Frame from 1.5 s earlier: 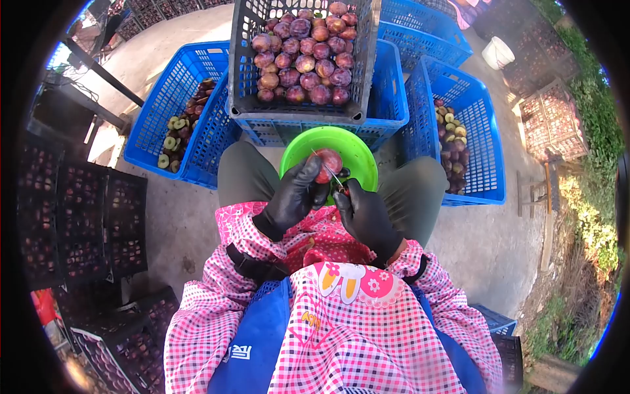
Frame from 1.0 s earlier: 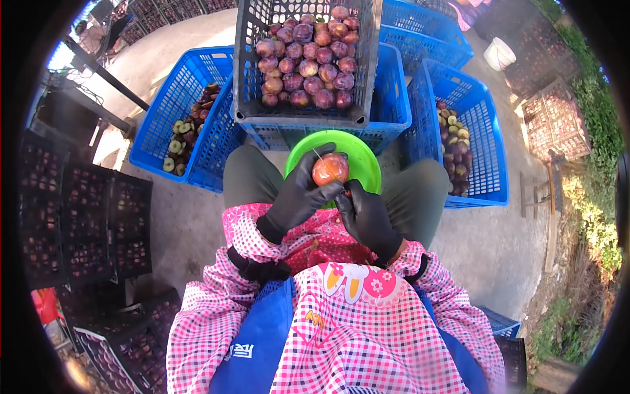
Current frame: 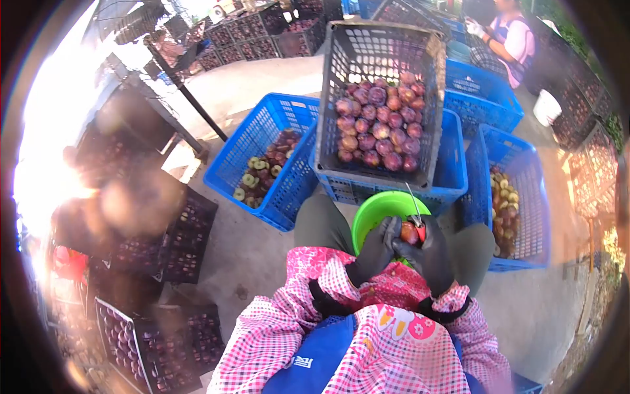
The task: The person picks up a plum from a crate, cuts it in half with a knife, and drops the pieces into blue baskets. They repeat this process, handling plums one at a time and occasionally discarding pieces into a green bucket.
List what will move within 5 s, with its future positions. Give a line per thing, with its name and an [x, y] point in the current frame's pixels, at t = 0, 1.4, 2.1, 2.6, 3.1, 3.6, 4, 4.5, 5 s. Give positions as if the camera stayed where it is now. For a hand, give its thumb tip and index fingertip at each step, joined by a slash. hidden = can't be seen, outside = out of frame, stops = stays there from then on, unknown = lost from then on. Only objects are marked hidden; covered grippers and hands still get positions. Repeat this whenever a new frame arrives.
curved knife with red handle: [418, 218] [521, 180] [439, 184] [424, 214] [421, 224] [406, 233] [405, 234] [406, 241] [402, 240]
red-orange plum: [409, 232] [265, 150] hidden hidden hidden hidden hidden hidden hidden
large red-purple plum: [393, 162] [393, 162] [407, 185] [395, 232] [389, 230] stops
left hand: [392, 219]/[405, 225] [359, 153]/[349, 141] [393, 171]/[411, 178] [381, 217]/[405, 222] [373, 214]/[400, 221] [372, 213]/[401, 223] [383, 220]/[403, 227] [380, 224]/[391, 213] [384, 227]/[392, 214]
right hand: [395, 244]/[413, 223] [503, 186]/[509, 184] [441, 194]/[431, 189] [416, 228]/[417, 216] [418, 237]/[416, 236] [403, 245]/[411, 244] [401, 245]/[409, 243] [403, 253]/[409, 251] [398, 251]/[406, 252]

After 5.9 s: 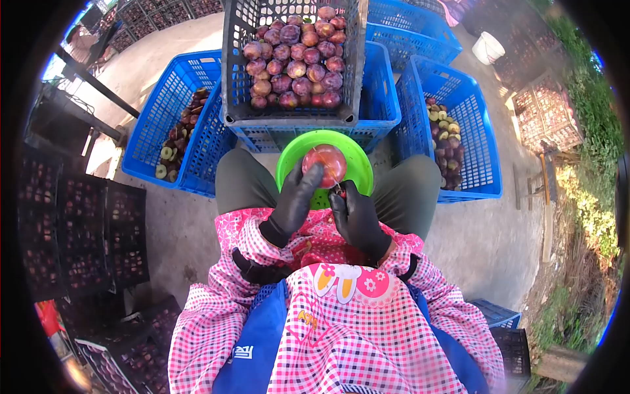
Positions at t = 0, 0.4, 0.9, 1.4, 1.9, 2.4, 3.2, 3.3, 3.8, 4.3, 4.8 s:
curved knife with red handle: [337, 184] [340, 187] [340, 180] [349, 156] [308, 198] [368, 132] [453, 102] [487, 115] [446, 114] [352, 124] [325, 159]
large red-purple plum: [324, 165] [325, 167] [313, 165] [331, 172] [316, 206] [305, 168] [254, 169] [191, 137] hidden hidden hidden
small dark red plum: hidden hidden hidden hidden hidden hidden hidden hidden hidden [320, 143] [307, 161]
left hand: [318, 166]/[324, 149] [313, 165]/[321, 146] [321, 172]/[309, 147] [303, 160]/[321, 163] [330, 202]/[338, 192] [287, 142]/[321, 160] [223, 147]/[252, 145] [180, 111]/[207, 104] [320, 62]/[305, 50] [305, 128]/[322, 126] [290, 150]/[316, 153]
right hand: [330, 196]/[337, 193] [331, 199]/[337, 192] [338, 194]/[343, 191] [317, 192]/[336, 159] [312, 215]/[319, 175] [373, 144]/[350, 138] [429, 120]/[437, 112] [468, 119]/[475, 114] [439, 120]/[438, 115] [348, 133]/[336, 131] [326, 175]/[331, 167]

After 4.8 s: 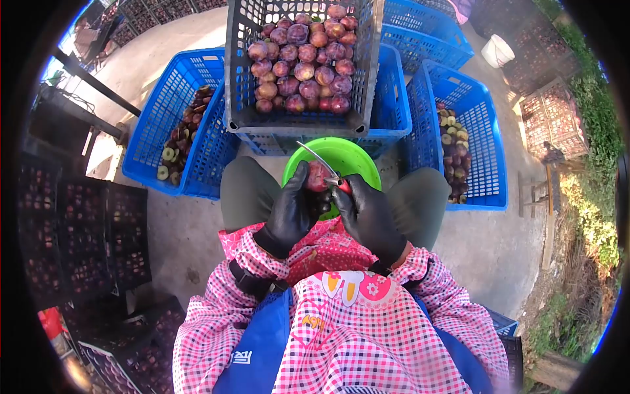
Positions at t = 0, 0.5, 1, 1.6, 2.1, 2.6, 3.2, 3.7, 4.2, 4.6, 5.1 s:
curved knife with red handle: [335, 177] [338, 179] [347, 195] [335, 194] [336, 191] [339, 192] [342, 185] [352, 171] [339, 214] [377, 158] [452, 121]
small dark red plum: [316, 176] [324, 181] [326, 176] [319, 173] [330, 176] [333, 175] [326, 177] [341, 190] [348, 223] [333, 181] [230, 173]
left hand: [299, 165]/[325, 168] [312, 169]/[338, 171] [314, 171]/[334, 160] [309, 171]/[324, 156] [323, 171]/[336, 160] [324, 173]/[338, 162] [331, 189]/[321, 165] [321, 178]/[335, 178] [339, 209]/[356, 218] [329, 162]/[356, 186] [224, 148]/[236, 155]
right hand: [335, 194]/[341, 186] [335, 193]/[344, 183] [357, 201]/[339, 216] [333, 205]/[340, 201] [333, 201]/[340, 185] [338, 202]/[340, 193] [336, 199]/[335, 203] [323, 209]/[350, 169] [336, 240]/[344, 212] [368, 174]/[361, 164] [431, 141]/[439, 125]

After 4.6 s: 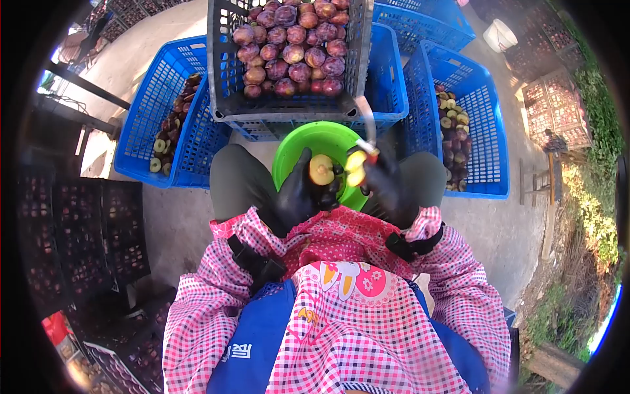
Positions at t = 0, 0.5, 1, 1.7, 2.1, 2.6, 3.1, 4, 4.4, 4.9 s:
curved knife with red handle: [369, 144] [451, 105] [467, 127] [353, 142] [343, 187] [342, 187] [330, 192] [335, 196] [347, 189] [328, 201]
small dark red plum: [322, 169] [217, 164] hidden hidden hidden hidden hidden hidden hidden hidden
yellow-red plum: [292, 54] [292, 54] [297, 84] [306, 149] [303, 183] [311, 185] [311, 182] [322, 194] [310, 174] [314, 181]
left hand: [317, 149]/[346, 174] [209, 138]/[223, 144] [327, 61]/[319, 43] [284, 142]/[314, 134] [276, 160]/[318, 154] [286, 169]/[319, 169] [285, 168]/[321, 167] [313, 202]/[328, 165] [299, 186]/[313, 150] [301, 192]/[319, 158]
right hand: [359, 161]/[353, 150] [428, 126]/[437, 109] [453, 130]/[457, 128] [345, 156]/[342, 139] [321, 212]/[341, 175] [338, 204]/[342, 194] [327, 210]/[337, 200] [332, 214]/[344, 207] [348, 203]/[337, 200] [324, 214]/[336, 210]

